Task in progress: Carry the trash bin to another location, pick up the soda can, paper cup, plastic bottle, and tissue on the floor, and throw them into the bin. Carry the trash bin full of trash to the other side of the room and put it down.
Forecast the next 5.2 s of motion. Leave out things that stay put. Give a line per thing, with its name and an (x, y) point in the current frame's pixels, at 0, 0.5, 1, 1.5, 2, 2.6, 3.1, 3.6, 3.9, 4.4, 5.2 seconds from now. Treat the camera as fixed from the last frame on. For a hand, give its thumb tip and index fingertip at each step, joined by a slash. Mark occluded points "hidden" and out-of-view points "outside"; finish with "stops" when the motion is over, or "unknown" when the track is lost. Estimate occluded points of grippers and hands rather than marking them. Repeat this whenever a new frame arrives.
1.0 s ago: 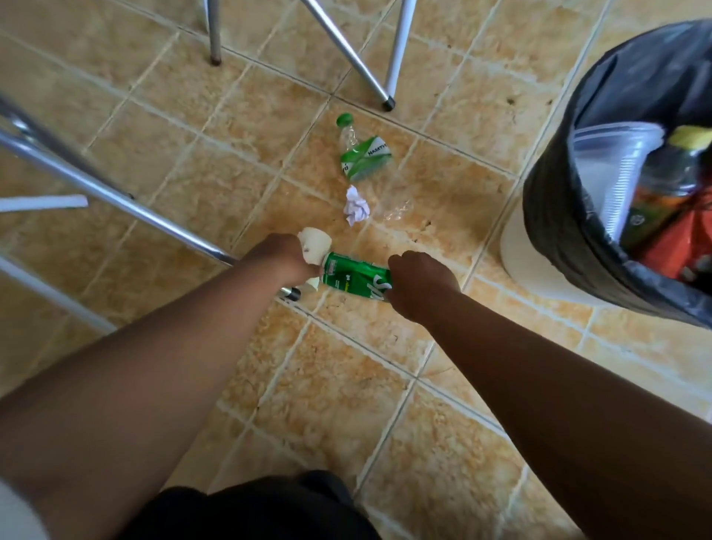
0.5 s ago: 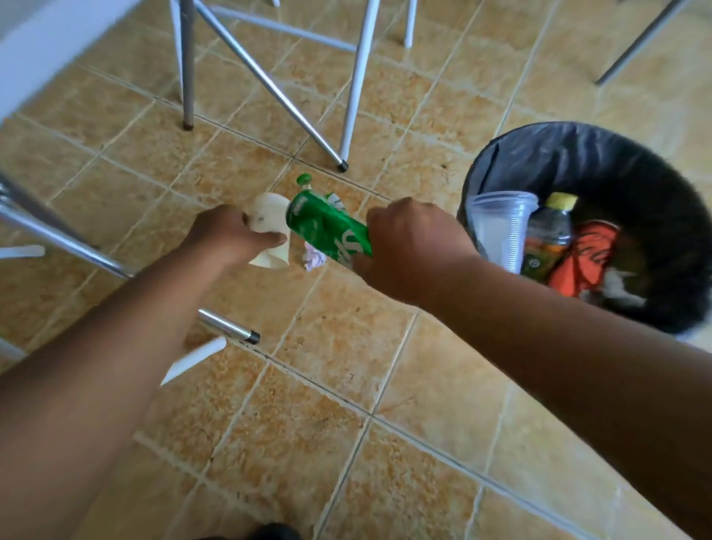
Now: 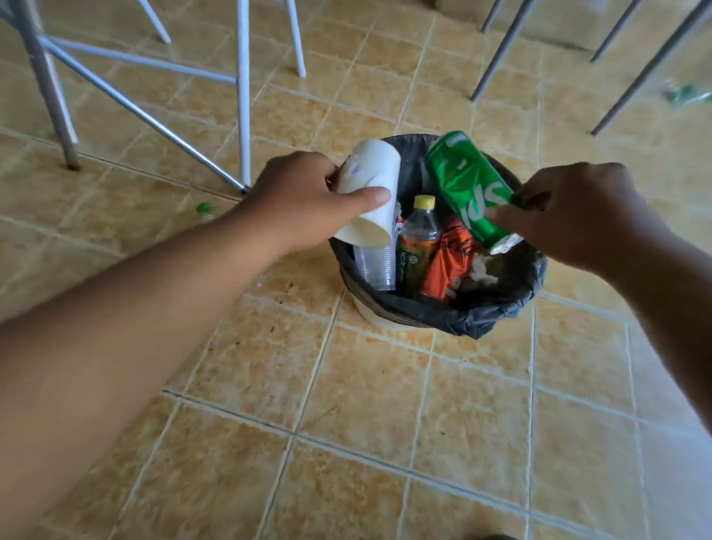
green Sprite can: (475, 191) (466, 239) (466, 239) (466, 239) (466, 239) (466, 239) (466, 239) (466, 239) (466, 239) hidden hidden
white paper cup: (368, 193) (421, 267) (421, 267) (421, 267) (421, 267) (421, 267) (421, 267) (421, 267) (417, 279) hidden hidden
crushed clear plastic bottle with green label: (208, 218) (208, 218) (208, 218) (208, 218) (213, 219) (420, 161) (449, 230) (445, 229) (446, 232) hidden hidden
crumpled white tissue: (211, 282) (211, 282) (211, 282) (224, 291) (197, 259) (319, 171) (381, 267) (381, 267) (374, 271) hidden hidden
left hand: (388, 189)/(337, 209) (337, 179)/(320, 184) (201, 245)/(180, 262) (220, 297)/(229, 284) (194, 264)/(187, 250) (329, 175)/(319, 151) (388, 225)/(375, 192) (339, 210)/(331, 181) (326, 215)/(330, 194) unknown
right hand: (485, 208)/(516, 201) (448, 220)/(477, 216) (206, 235)/(227, 213) (241, 291)/(246, 272) (215, 269)/(225, 242) (451, 229)/(463, 189) (465, 287)/(481, 231) (532, 238)/(530, 224) (531, 244)/(526, 234) unknown

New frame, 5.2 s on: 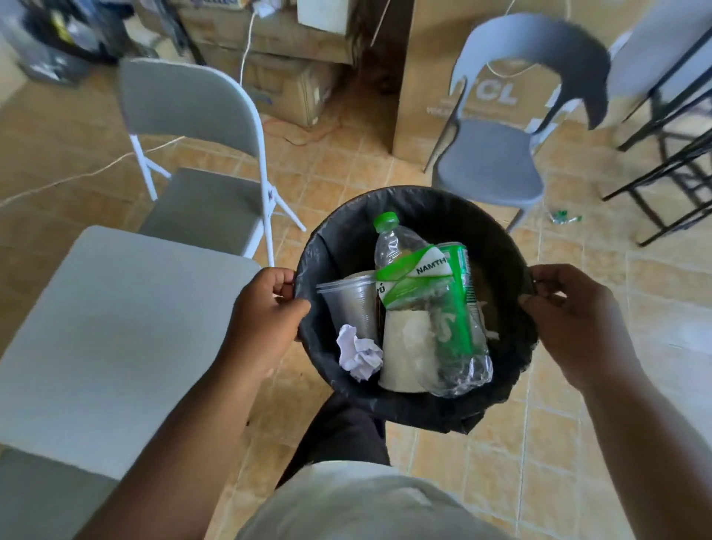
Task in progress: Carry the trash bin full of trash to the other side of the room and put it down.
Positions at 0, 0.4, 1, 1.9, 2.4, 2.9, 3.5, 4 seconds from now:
green Sprite can: (456, 298) (433, 127) outside outside outside outside outside outside
white paper cup: (408, 351) (389, 161) outside outside outside outside outside outside
crushed clear plastic bottle with green label: (428, 304) (408, 121) outside outside outside outside outside outside
crumpled white tissue: (358, 353) (344, 134) outside outside outside outside outside outside
trash bin with black liner: (415, 308) (403, 171) (346, 45) outside outside outside outside outside
left hand: (305, 304)/(307, 281) (302, 106)/(306, 95) outside outside outside outside outside outside
right hand: (523, 301)/(520, 278) (487, 111)/(485, 89) outside outside outside outside outside outside

